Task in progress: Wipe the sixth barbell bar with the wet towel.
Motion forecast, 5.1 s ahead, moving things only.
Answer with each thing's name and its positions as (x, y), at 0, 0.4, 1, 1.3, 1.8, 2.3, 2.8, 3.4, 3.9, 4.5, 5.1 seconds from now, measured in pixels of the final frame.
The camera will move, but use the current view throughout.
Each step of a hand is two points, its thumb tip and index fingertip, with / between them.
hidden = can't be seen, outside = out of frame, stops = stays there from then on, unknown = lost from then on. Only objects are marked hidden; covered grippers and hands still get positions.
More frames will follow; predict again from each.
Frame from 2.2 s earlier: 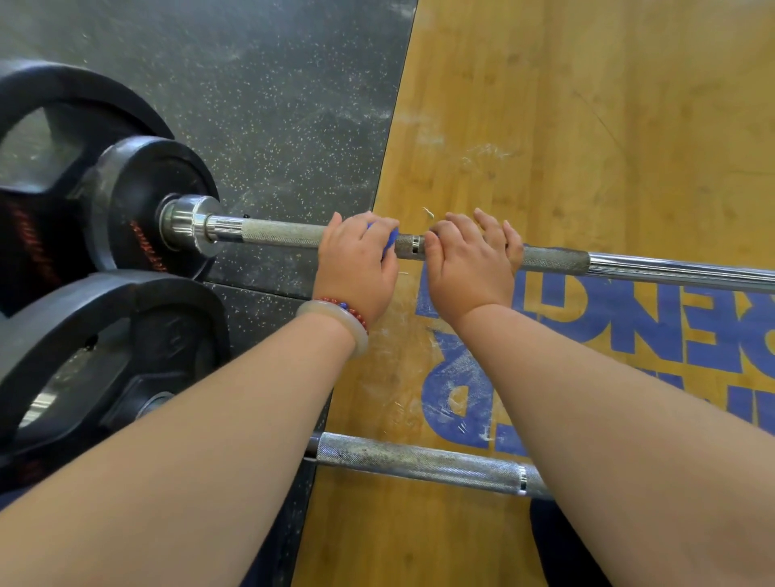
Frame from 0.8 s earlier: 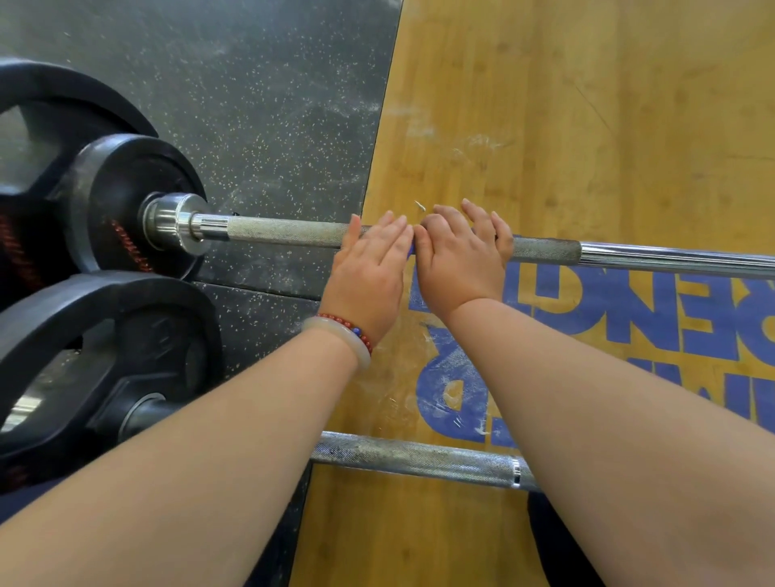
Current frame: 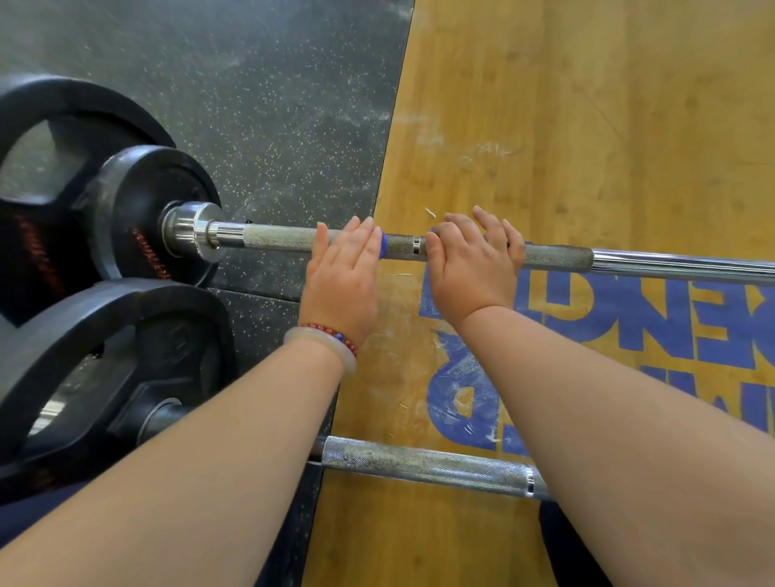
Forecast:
blue and black wet towel: (383, 246) (372, 241) hidden hidden hidden hidden hidden hidden hidden (309, 242) (299, 236)
steel barbell bar with black plates: (484, 252) (484, 252) (484, 252) (484, 252) (484, 252) (484, 252) (484, 252) (484, 252) (484, 252) (484, 252) (439, 254)
left hand: (352, 264)/(366, 229) (350, 258)/(359, 224) (360, 265)/(369, 232) (393, 268)/(407, 238) (389, 263)/(401, 235) (395, 262)/(405, 237) (388, 264)/(395, 235) (340, 263)/(345, 226) (333, 267)/(339, 225) (293, 258)/(288, 218) (281, 260)/(277, 214)
right hand: (438, 232)/(434, 242) (438, 232)/(436, 245) (438, 231)/(435, 242) (439, 231)/(437, 244) (439, 229)/(437, 245) (440, 230)/(437, 244) (440, 229)/(437, 244) (441, 229)/(437, 245) (439, 229)/(437, 246) (404, 249)/(412, 219) (369, 247)/(378, 240)

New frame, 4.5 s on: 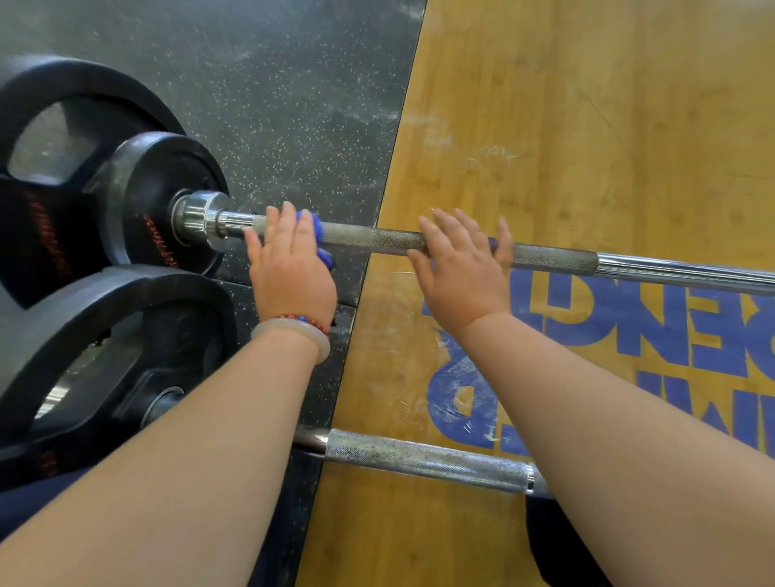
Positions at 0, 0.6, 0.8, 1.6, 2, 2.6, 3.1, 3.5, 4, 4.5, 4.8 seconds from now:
blue and black wet towel: (318, 236) (309, 229) (355, 273) (324, 257) (332, 248) (344, 234) (366, 239) (321, 227) (342, 236) (360, 233) (384, 239)
steel barbell bar with black plates: (484, 251) (464, 250) (458, 251) (460, 250) (461, 250) (470, 256) stops
left hand: (303, 251)/(299, 211) (291, 252)/(288, 207) (326, 269)/(335, 228) (281, 229)/(294, 215) (338, 248)/(347, 220) (335, 244)/(338, 226) (348, 255)/(354, 227) (303, 238)/(313, 222) (331, 244)/(331, 225) (344, 242)/(346, 225) (359, 247)/(368, 228)
right hand: (414, 246)/(422, 217) (378, 243)/(387, 236) (380, 248)/(390, 236) (377, 246)/(391, 236) (381, 237)/(399, 241) (385, 259)/(404, 241) (400, 253)/(423, 239) (400, 255)/(424, 242) (382, 246)/(398, 237) (391, 249)/(400, 231) (393, 250)/(401, 231)

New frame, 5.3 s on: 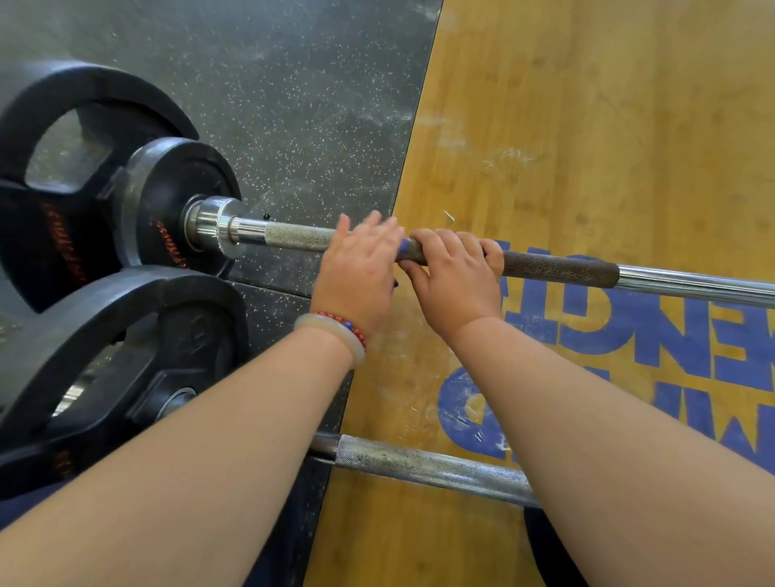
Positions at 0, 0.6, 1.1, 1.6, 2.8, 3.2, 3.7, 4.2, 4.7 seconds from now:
blue and black wet towel: (402, 247) (394, 248) (396, 252) (393, 247) (397, 247) (394, 249) (412, 263) (420, 278) (369, 248)
left hand: (378, 256)/(387, 232) (401, 240)/(380, 200) (377, 252)/(367, 218) (372, 249)/(373, 228) (370, 259)/(365, 234) (373, 255)/(365, 230) (378, 252)/(367, 230) (380, 255)/(364, 236) (374, 247)/(366, 241)
right hand: (409, 253)/(414, 231) (393, 255)/(386, 248) (416, 250)/(409, 246) (393, 249)/(398, 239) (406, 254)/(402, 237) (414, 258)/(402, 246) (438, 248)/(427, 239) (445, 238)/(434, 231) (398, 257)/(386, 251)

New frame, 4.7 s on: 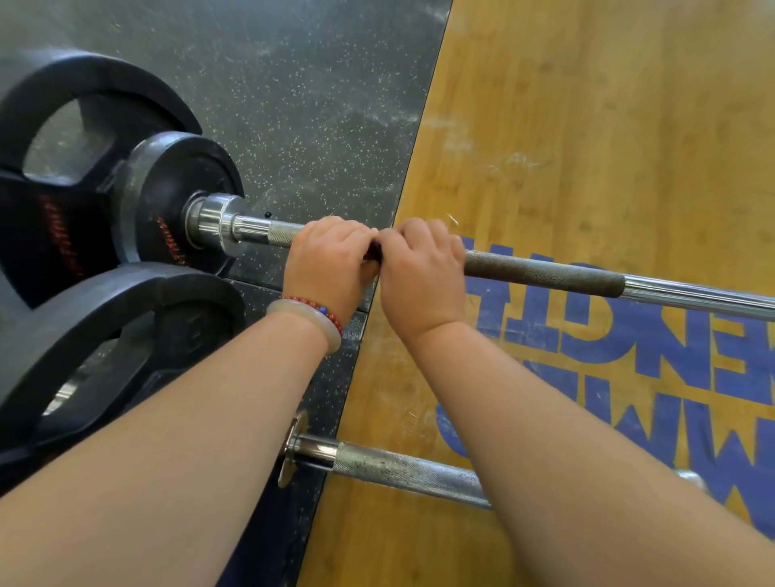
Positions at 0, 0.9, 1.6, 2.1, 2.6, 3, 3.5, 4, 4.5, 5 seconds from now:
blue and black wet towel: (374, 251) (417, 272) (420, 271) (377, 255) (393, 245) (385, 235) (440, 250) (377, 234) (405, 272) (347, 260)
left hand: (379, 250)/(370, 243) (377, 261)/(363, 254) (382, 259)/(369, 238) (373, 254)/(369, 240) (380, 256)/(369, 245) (374, 257)/(371, 241) (451, 246)/(426, 213) (389, 234)/(373, 232) (381, 221)/(369, 242) (318, 210)/(310, 225)
right hand: (403, 261)/(391, 255) (440, 248)/(431, 244) (439, 227)/(433, 231) (401, 258)/(394, 255) (411, 245)/(406, 243) (384, 238)/(404, 193) (427, 270)/(475, 220) (410, 280)/(466, 236) (422, 282)/(460, 239) (424, 292)/(427, 240)

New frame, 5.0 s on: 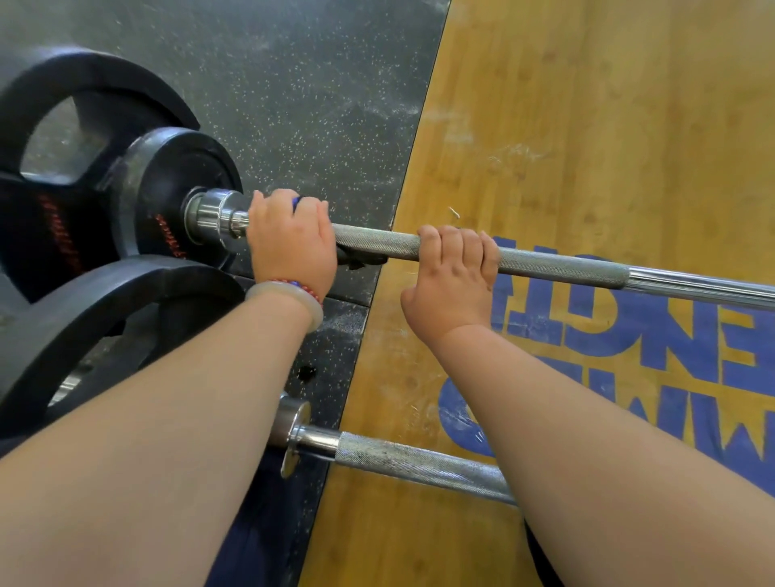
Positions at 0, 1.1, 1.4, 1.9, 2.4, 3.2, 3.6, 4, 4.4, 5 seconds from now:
blue and black wet towel: (346, 253) (366, 262) (368, 266) (340, 257) (346, 253) (413, 228) (429, 230) (419, 225) (411, 226) (498, 296)
steel barbell bar with black plates: (490, 257) (490, 257) (492, 258) (491, 260) (493, 259) (660, 269) stops
left hand: (316, 203)/(309, 219) (335, 203)/(332, 226) (341, 202)/(339, 221) (310, 204)/(308, 218) (310, 210)/(312, 223) (420, 250)/(419, 242) (429, 251)/(429, 239) (417, 239)/(415, 241) (407, 242)/(412, 229) (489, 285)/(496, 261)
right hand: (424, 285)/(426, 233) (394, 247)/(411, 238) (429, 278)/(423, 254) (413, 253)/(418, 230) (414, 257)/(420, 242) (465, 286)/(470, 230) (465, 282)/(470, 219) (467, 283)/(469, 214) (469, 287)/(469, 216) (563, 358)/(624, 213)

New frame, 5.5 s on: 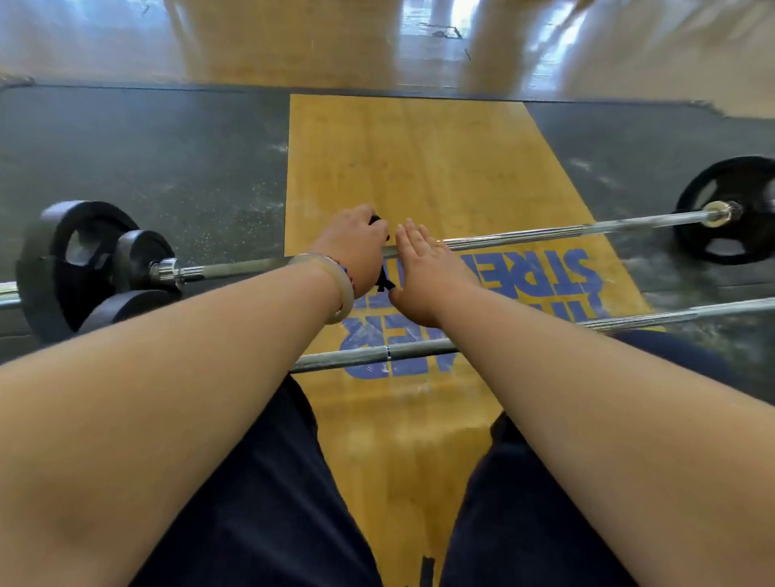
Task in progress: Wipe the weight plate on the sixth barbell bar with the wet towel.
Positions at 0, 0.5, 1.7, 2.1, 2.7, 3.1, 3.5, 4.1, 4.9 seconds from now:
blue and black wet towel: (381, 252) (448, 240) (719, 18) outside outside outside outside outside outside
left hand: (372, 242)/(372, 231) (443, 258)/(445, 248) (674, 72)/(701, 32) outside outside outside outside outside outside/(773, 132)
right hand: (390, 280)/(400, 220) (453, 275)/(472, 231) (760, 16)/outside outside outside outside outside outside outside

